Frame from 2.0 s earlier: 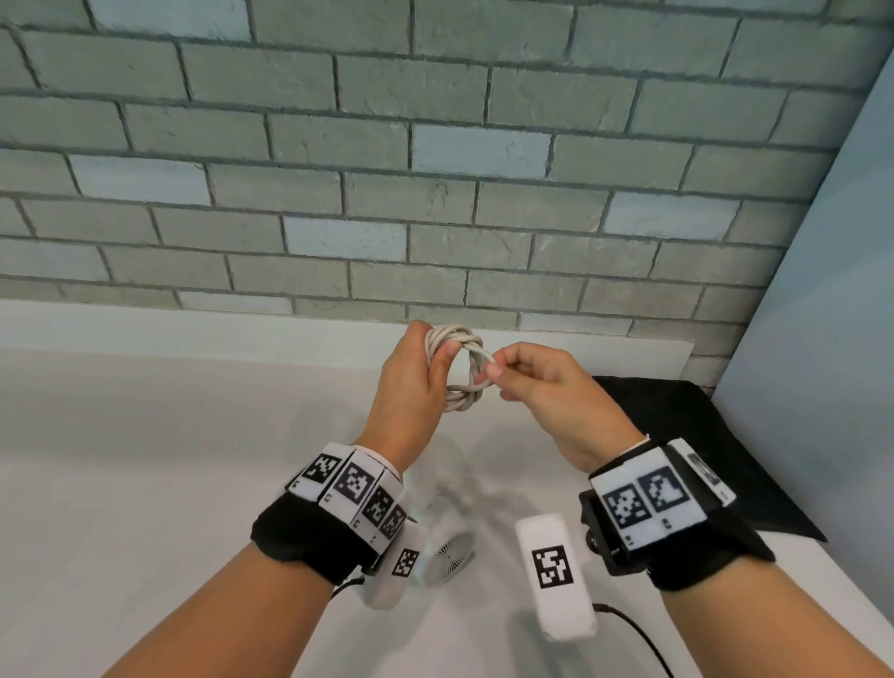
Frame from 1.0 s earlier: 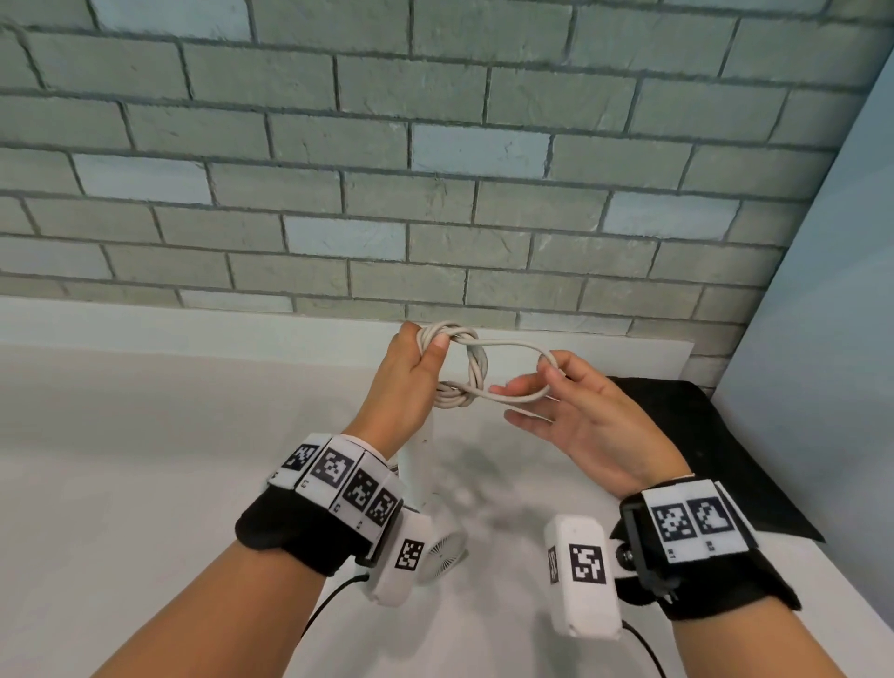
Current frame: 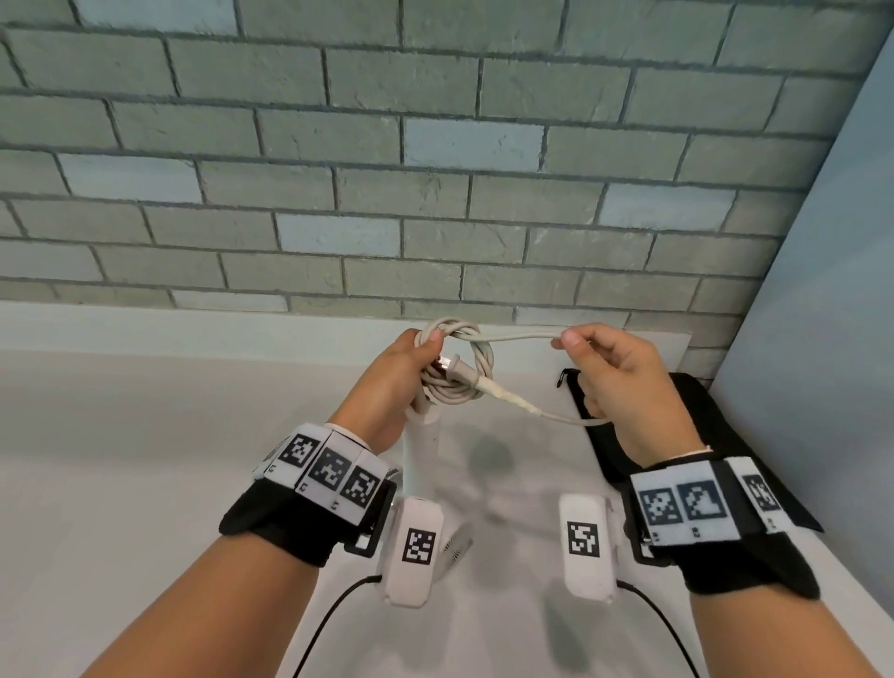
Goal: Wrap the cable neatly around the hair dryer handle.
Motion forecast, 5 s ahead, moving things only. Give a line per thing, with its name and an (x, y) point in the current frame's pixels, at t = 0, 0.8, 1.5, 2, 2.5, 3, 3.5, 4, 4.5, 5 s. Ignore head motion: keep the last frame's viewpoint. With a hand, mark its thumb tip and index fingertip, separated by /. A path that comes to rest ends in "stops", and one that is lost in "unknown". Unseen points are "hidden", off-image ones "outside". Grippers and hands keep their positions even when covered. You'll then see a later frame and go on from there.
white hair dryer with cord: (423, 482) (418, 494) (431, 496) (440, 491) (452, 489) (463, 472) (457, 482) (439, 487) stops
left hand: (445, 327)/(454, 343) (437, 338)/(435, 374) (441, 329)/(456, 347) (459, 331)/(462, 361) (455, 325)/(458, 351) (442, 318)/(452, 336) (462, 335)/(475, 365) (462, 345)/(479, 352) (465, 342)/(470, 363) (464, 330)/(483, 350)
right hand: (569, 333)/(554, 347) (528, 381)/(509, 373) (490, 373)/(482, 343) (463, 371)/(473, 330) (507, 378)/(505, 374) (539, 411)/(516, 406) (465, 405)/(461, 402) (478, 323)/(452, 348) (476, 350)/(483, 332) (475, 346)/(477, 346)

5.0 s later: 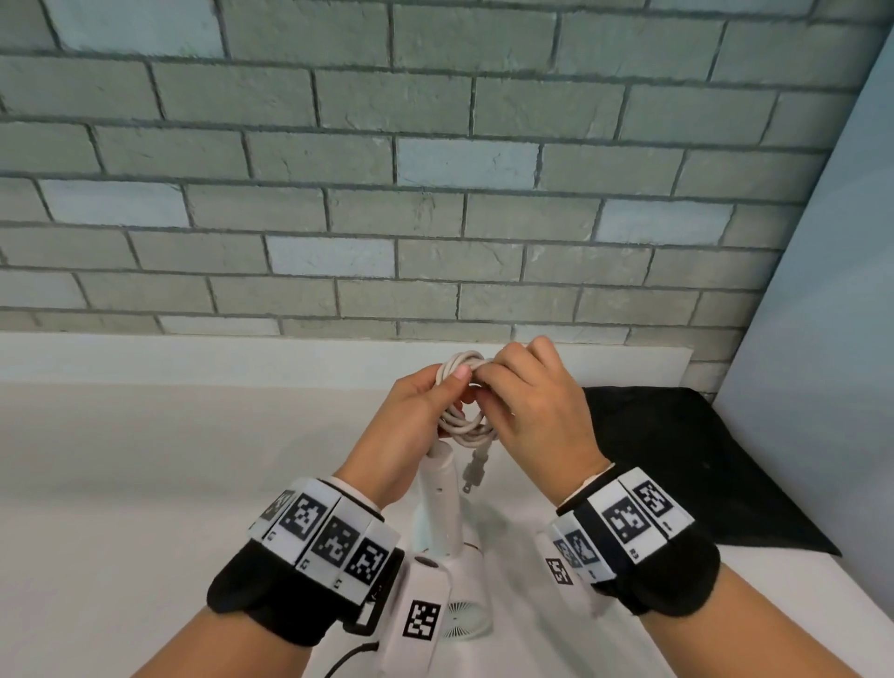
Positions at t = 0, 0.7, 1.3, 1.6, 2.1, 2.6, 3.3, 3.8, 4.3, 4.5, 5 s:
left hand: (465, 362)/(485, 383) (484, 372)/(481, 400) (469, 366)/(465, 374) (458, 368)/(456, 378) (475, 365)/(466, 384) (471, 377)/(467, 402) (481, 363)/(487, 386) (483, 360)/(484, 383) (446, 345)/(445, 380) (436, 352)/(440, 382) (381, 372)/(397, 372)
right hand: (477, 378)/(478, 378) (489, 371)/(492, 353) (508, 358)/(500, 377) (480, 393)/(480, 391) (524, 353)/(509, 366) (535, 372)/(525, 370) (505, 380)/(489, 359) (482, 407)/(481, 374) (515, 420)/(518, 420) (479, 445)/(497, 427) (412, 522)/(402, 475)

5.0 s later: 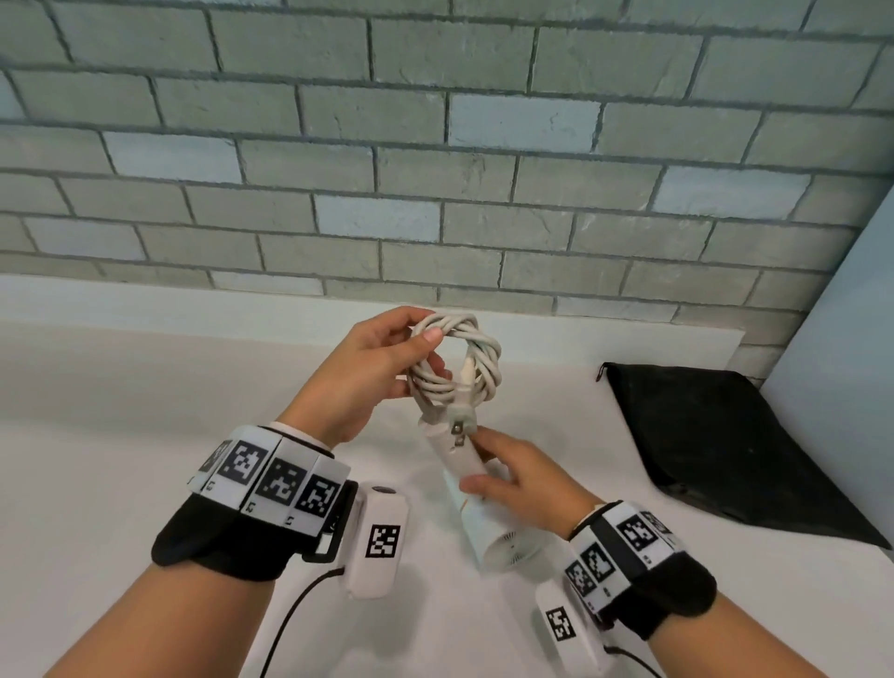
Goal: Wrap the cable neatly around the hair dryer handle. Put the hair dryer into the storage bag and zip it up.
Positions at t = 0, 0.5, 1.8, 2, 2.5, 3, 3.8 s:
white hair dryer with cord: (469, 486) (520, 481) (538, 483) (538, 483) (538, 483) (538, 483) (556, 462)
black zippered storage bag: (719, 447) (719, 447) (698, 426) (660, 430) (599, 364) (397, 387) (392, 431)
left hand: (438, 328)/(453, 329) (444, 484)/(442, 487) (594, 416)/(599, 407) (542, 402)/(550, 364) (475, 364)/(476, 353) (330, 417)/(320, 405) (346, 486)/(356, 480)
right hand: (456, 476)/(446, 432) (516, 499)/(478, 477) (725, 388)/(694, 376) (696, 369)/(658, 355) (576, 343)/(552, 334) (520, 427)/(489, 422) (464, 482)/(458, 482)

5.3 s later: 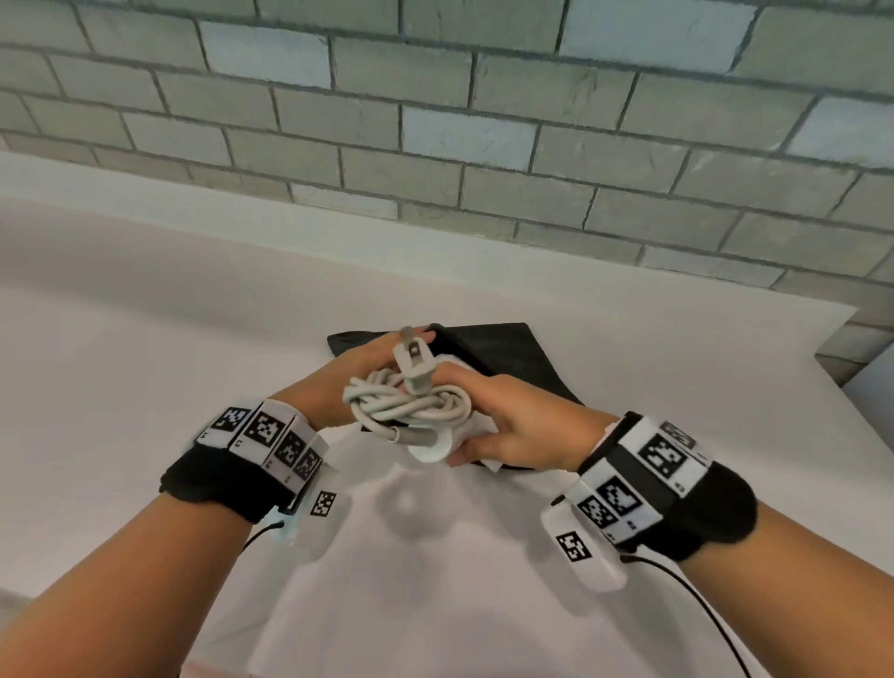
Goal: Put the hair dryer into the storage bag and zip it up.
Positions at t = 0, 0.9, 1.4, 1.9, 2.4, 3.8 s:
white hair dryer with cord: (447, 417) (444, 399) (563, 428) (570, 439) hidden hidden
black zippered storage bag: (482, 361) (486, 369) (480, 389) (518, 378) (518, 387) (526, 394)
left hand: (410, 383)/(425, 340) (398, 432)/(442, 355) (438, 448)/(443, 444) (445, 414)/(440, 410) (635, 480)/(590, 471) (451, 432)/(438, 433)
right hand: (439, 454)/(402, 379) (448, 390)/(446, 367) (579, 382)/(587, 403) (624, 434)/(627, 439) (613, 451)/(616, 452) (629, 477)/(620, 467)

